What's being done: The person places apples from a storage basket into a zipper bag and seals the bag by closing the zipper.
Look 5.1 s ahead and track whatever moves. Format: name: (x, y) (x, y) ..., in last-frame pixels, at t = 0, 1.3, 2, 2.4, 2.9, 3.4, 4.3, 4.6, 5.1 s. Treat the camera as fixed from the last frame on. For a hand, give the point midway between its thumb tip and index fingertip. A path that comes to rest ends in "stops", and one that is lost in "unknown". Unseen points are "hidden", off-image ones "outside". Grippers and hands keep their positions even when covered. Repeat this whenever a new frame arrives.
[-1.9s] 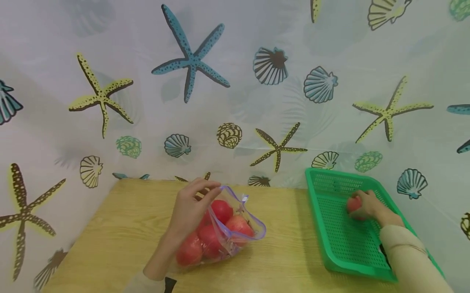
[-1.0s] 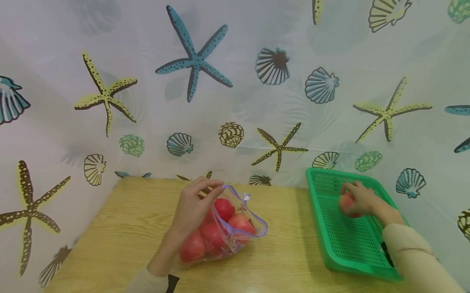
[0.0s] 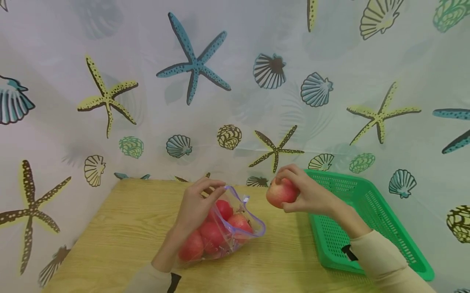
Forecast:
left hand: (228, 185) (226, 184) (230, 187) (229, 187) (233, 191) (255, 206) (244, 199) (241, 197) (244, 193)
right hand: (278, 194) (243, 195) (246, 202) (252, 203) (260, 197) (260, 197) (254, 203) (250, 198) (247, 196)

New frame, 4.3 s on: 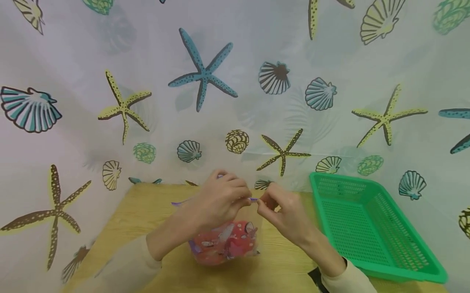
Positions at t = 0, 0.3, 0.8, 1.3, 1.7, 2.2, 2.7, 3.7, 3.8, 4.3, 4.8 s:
clear zipper bag of apples: (224, 233) (223, 232) (225, 231) (227, 229) (231, 228) (234, 227) (238, 226) (239, 233) (239, 230) (234, 210) (222, 228)
left hand: (252, 199) (249, 197) (251, 193) (251, 193) (248, 193) (235, 193) (232, 196) (214, 194) (207, 191) (204, 170) (193, 237)
right hand: (261, 202) (257, 197) (254, 196) (259, 193) (266, 196) (272, 196) (279, 196) (263, 203) (264, 202) (261, 183) (246, 241)

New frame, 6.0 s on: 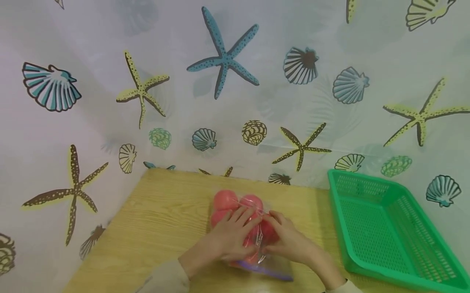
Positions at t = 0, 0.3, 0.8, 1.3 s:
clear zipper bag of apples: (245, 230) (241, 227) (205, 207) hidden
left hand: (260, 226) (257, 224) (217, 200) unknown
right hand: (261, 227) (256, 227) (219, 203) unknown

